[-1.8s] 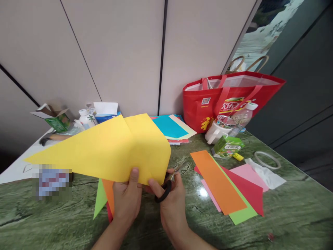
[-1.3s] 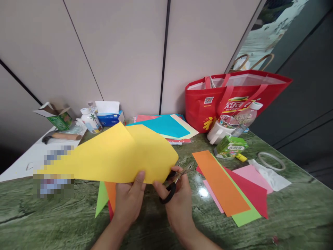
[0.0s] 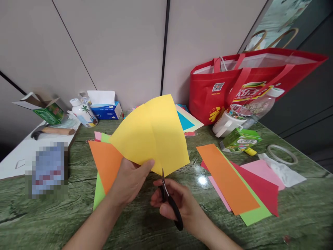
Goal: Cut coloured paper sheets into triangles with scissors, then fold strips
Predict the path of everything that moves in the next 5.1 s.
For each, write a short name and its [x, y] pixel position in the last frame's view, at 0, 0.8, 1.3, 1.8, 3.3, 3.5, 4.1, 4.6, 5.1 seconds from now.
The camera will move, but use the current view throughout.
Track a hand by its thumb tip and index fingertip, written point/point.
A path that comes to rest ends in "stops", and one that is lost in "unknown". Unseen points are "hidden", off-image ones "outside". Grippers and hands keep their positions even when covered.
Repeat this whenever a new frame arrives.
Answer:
yellow paper sheet: [152, 135] [150, 136] [155, 149] [156, 143] [155, 139] stops
left hand: [157, 158]/[152, 141] [158, 162]/[151, 142] [158, 159]/[157, 157] [161, 168]/[158, 157] [164, 169]/[160, 164] stops
right hand: [159, 212]/[156, 187] [160, 211]/[157, 188] [160, 207]/[159, 186] [160, 209]/[158, 187] [159, 206]/[157, 190] [159, 204]/[158, 192] [159, 203]/[158, 194] stops

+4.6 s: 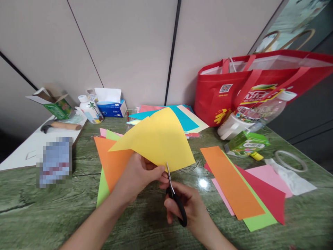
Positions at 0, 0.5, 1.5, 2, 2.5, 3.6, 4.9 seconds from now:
yellow paper sheet: [159, 139] [158, 139] [161, 139] [161, 140] [159, 140] [151, 140] [153, 141]
left hand: [169, 167]/[165, 164] [169, 168]/[166, 164] [170, 169]/[165, 158] [170, 171]/[165, 159] [169, 170]/[166, 161] [166, 164]/[161, 152] [166, 166]/[161, 151]
right hand: [164, 201]/[161, 192] [163, 200]/[162, 193] [161, 203]/[166, 192] [163, 202]/[166, 193] [163, 202]/[163, 191] [166, 201]/[164, 185] [161, 202]/[163, 187]

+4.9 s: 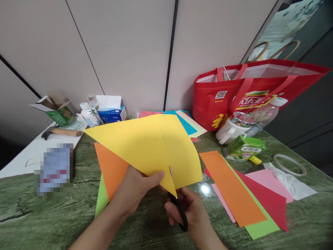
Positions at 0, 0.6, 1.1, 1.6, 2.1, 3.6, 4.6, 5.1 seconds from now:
yellow paper sheet: [153, 147] [141, 141] [140, 139] [148, 140] [140, 139] [145, 142] [148, 143] [149, 143]
left hand: [166, 171]/[161, 157] [158, 163]/[150, 149] [163, 167]/[157, 157] [162, 166]/[160, 161] [162, 168]/[158, 161] [163, 171]/[159, 158] stops
right hand: [161, 208]/[163, 193] [163, 222]/[168, 193] [169, 213]/[164, 185] [170, 206]/[168, 192] [168, 202]/[169, 193] [165, 209]/[170, 195] [165, 212]/[173, 192] [167, 204]/[174, 199]

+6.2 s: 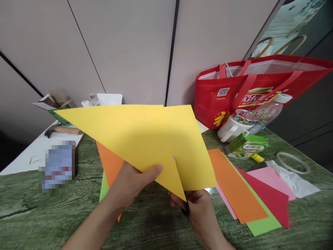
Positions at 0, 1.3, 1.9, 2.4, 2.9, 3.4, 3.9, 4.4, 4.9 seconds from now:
yellow paper sheet: [150, 141] [134, 135] [147, 143] [145, 142] [146, 143] [145, 143] [150, 148] [150, 147] [154, 150]
black-handled scissors: [185, 197] [173, 195] [185, 194] [186, 194] [184, 186] [183, 182] [182, 165] [181, 163] [185, 162]
left hand: [161, 165]/[158, 153] [147, 153]/[146, 150] [161, 164]/[160, 159] [159, 162]/[159, 158] [160, 163]/[160, 160] [162, 164]/[162, 160] [164, 166]/[164, 165] [164, 166]/[166, 164] [167, 169]/[168, 167]
right hand: [166, 199]/[172, 192] [168, 209]/[163, 183] [166, 201]/[172, 182] [165, 201]/[172, 184] [166, 201]/[173, 184] [167, 197]/[174, 185] [169, 194]/[175, 181] [169, 194]/[176, 183] [170, 193]/[177, 177]

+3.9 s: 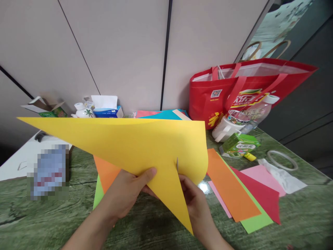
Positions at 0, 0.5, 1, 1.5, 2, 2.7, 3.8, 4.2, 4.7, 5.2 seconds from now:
yellow paper sheet: [145, 150] [145, 150] [149, 152] [150, 153] [157, 150] [153, 154] [155, 154] stops
black-handled scissors: [177, 167] [176, 164] [180, 164] [179, 163] [179, 160] [184, 179] [188, 187] [188, 187] [187, 183] [183, 162]
left hand: [158, 169]/[159, 168] [159, 168]/[161, 166] [161, 171]/[163, 169] [162, 171]/[164, 168] [156, 170]/[157, 156] [154, 167]/[155, 161] stops
right hand: [164, 197]/[171, 183] [164, 196]/[172, 185] [165, 195]/[173, 179] [166, 194]/[173, 181] [168, 192]/[173, 179] [169, 190]/[173, 174] [170, 190]/[172, 171] [170, 189]/[171, 173] stops

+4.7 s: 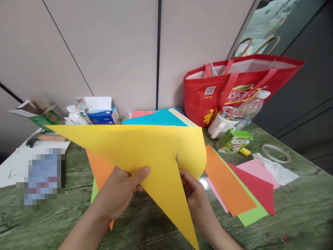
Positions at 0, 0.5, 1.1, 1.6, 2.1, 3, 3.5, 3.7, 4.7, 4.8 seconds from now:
yellow paper sheet: [150, 155] [151, 155] [150, 155] [150, 156] [154, 160] [156, 160] [156, 160] [156, 160] [160, 165] [160, 165]
black-handled scissors: [182, 182] [178, 161] [177, 159] [177, 158] [180, 157] [181, 158] [181, 156] stops
left hand: [152, 168]/[151, 161] [152, 167]/[152, 162] [152, 168]/[152, 162] [153, 169]/[151, 163] [155, 171]/[156, 167] [155, 172]/[155, 166] [156, 171]/[156, 165] [156, 172]/[155, 165] [150, 165]/[142, 145] [150, 165]/[142, 145]
right hand: [166, 189]/[168, 177] [165, 190]/[168, 175] [165, 190]/[168, 177] [166, 190]/[168, 176] [166, 190]/[172, 173] [167, 187]/[171, 173] [167, 187]/[171, 174] [168, 186]/[170, 173] [168, 186]/[173, 171] [169, 186]/[173, 171]

